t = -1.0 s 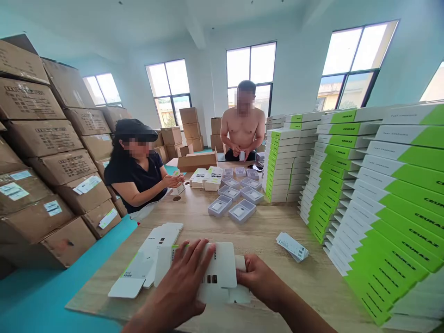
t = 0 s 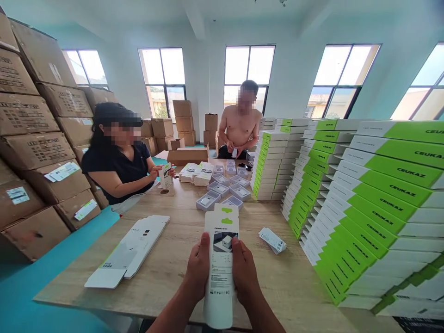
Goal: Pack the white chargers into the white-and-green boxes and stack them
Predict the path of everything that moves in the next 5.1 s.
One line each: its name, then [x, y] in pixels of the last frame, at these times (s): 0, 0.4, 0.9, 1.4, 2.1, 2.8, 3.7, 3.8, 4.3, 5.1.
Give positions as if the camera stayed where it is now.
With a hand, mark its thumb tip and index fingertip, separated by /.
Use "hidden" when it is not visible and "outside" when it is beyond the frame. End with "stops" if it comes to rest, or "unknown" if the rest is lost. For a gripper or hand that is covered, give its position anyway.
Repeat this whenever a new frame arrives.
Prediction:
white-and-green box: [221, 264] [222, 243] [228, 249] [228, 254] [237, 264] [229, 252] [225, 258] [223, 259] [225, 247] [224, 246]
left hand: [209, 232]/[222, 242] [209, 226]/[223, 230] [211, 272]/[229, 227] [217, 270]/[238, 247] [224, 265]/[234, 274] [222, 258]/[229, 253] [220, 269]/[222, 260] [220, 270]/[223, 262] [211, 253]/[215, 243] [214, 245]/[214, 230]
right hand: [235, 238]/[228, 252] [235, 240]/[228, 245] [250, 228]/[227, 235] [233, 243]/[228, 251] [241, 257]/[244, 272] [240, 257]/[238, 261] [239, 257]/[234, 255] [236, 256]/[234, 260] [237, 255]/[233, 241] [237, 244]/[234, 230]

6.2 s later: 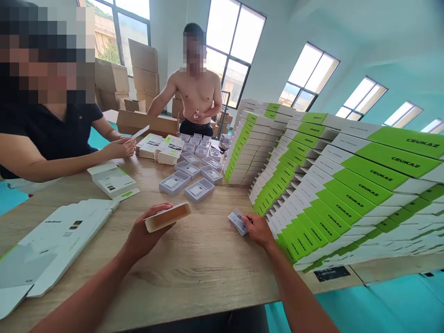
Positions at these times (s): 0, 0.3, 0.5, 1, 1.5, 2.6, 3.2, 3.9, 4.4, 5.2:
white-and-green box: [167, 217] [175, 218] [174, 215] [158, 206] [174, 218] [194, 231] [199, 290] [200, 306] [200, 305] [198, 300]
plastic tray with white charger: [199, 190] [199, 190] [199, 190] [197, 209] [203, 251] [216, 241] [199, 273] hidden hidden hidden
small white leaflet: [238, 222] [197, 233] hidden hidden hidden hidden hidden hidden hidden hidden
left hand: [173, 221]/[170, 209] [171, 223]/[172, 210] [168, 221]/[169, 208] [158, 212]/[154, 199] [166, 222]/[170, 209] [177, 234]/[187, 220] [178, 305]/[178, 272] [182, 317]/[183, 308] [178, 316]/[194, 306] [175, 321]/[190, 297]
right hand: [238, 218]/[241, 226] [199, 223]/[204, 235] [190, 214]/[185, 224] [196, 221]/[193, 210] [220, 272]/[203, 250] [201, 259]/[220, 218] [212, 297]/[213, 271] [211, 312]/[214, 310] [216, 318]/[210, 314] [217, 310]/[212, 302]

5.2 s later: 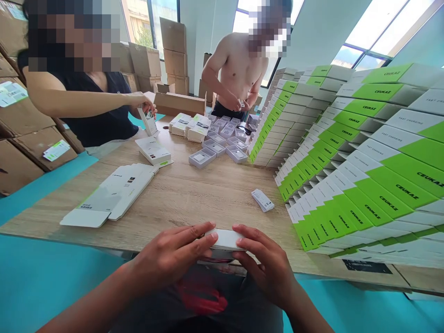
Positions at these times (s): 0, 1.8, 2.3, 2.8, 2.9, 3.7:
white-and-green box: [223, 241] [297, 69] [301, 77] [288, 75] hidden hidden
right hand: [239, 253]/[235, 245] [281, 100]/[281, 74] [286, 111]/[276, 99] [266, 98]/[271, 98] [247, 120]/[240, 110] [198, 187]/[196, 190]

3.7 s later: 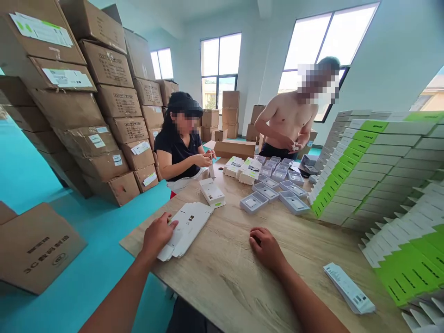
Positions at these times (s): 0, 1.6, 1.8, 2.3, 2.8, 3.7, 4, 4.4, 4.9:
white-and-green box: [212, 192] hidden [270, 246] [265, 246] [270, 249] [261, 252] [249, 242] [233, 231] [259, 258]
plastic tray with white charger: [254, 202] [254, 202] [254, 202] [254, 202] [254, 202] [254, 202] [251, 201] [266, 239] [304, 296]
small white leaflet: hidden hidden [344, 276] [335, 272] [337, 301] hidden hidden hidden hidden
right hand: [252, 238]/[248, 240] [300, 279]/[304, 253] [340, 285]/[340, 281] [327, 277]/[342, 285] [329, 271]/[331, 291] [282, 228]/[284, 246] [255, 214]/[251, 208] [267, 258]/[258, 243] outside/[320, 310]

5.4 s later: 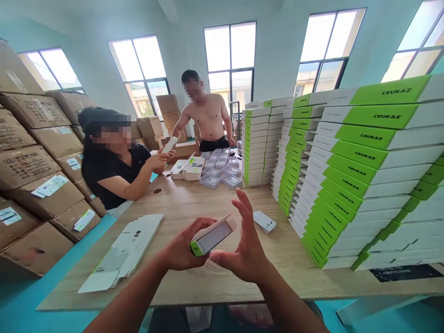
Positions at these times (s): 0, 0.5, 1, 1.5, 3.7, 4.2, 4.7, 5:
white-and-green box: [212, 236] [225, 273] [216, 277] [215, 280] hidden hidden hidden hidden
white-and-green box: hidden hidden hidden [185, 196] [185, 196] [185, 196] [197, 210] [200, 219]
plastic tray with white charger: [214, 239] [225, 261] [219, 268] hidden hidden hidden hidden hidden
left hand: [213, 259]/[218, 225] [211, 282]/[212, 258] [198, 278]/[206, 271] [203, 278]/[209, 272] unknown
right hand: [208, 257]/[226, 206] [234, 279]/[230, 263] [233, 279]/[224, 276] [223, 276]/[222, 274] [196, 229]/[191, 225] [190, 210]/[188, 197] [204, 207]/[190, 216] [235, 220]/[232, 222]

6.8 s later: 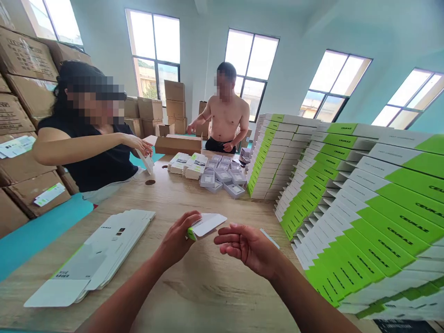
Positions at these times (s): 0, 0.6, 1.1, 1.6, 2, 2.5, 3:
white-and-green box: [206, 225] [200, 229] [202, 219] [175, 216] [186, 227] [207, 237] [224, 293]
plastic tray with white charger: [210, 182] [210, 182] [207, 187] [215, 250] [240, 266] [240, 258] [225, 274]
left hand: [196, 232]/[200, 219] [195, 236]/[199, 220] [193, 227]/[198, 215] [180, 225]/[179, 208] [182, 237]/[189, 213] [194, 238]/[206, 222] [214, 298]/[204, 260]
right hand: [227, 226]/[220, 234] [221, 188]/[212, 181] [211, 189]/[197, 185] [229, 263]/[216, 242] [252, 297]/[242, 241] [223, 276]/[238, 224] [240, 303]/[241, 273]

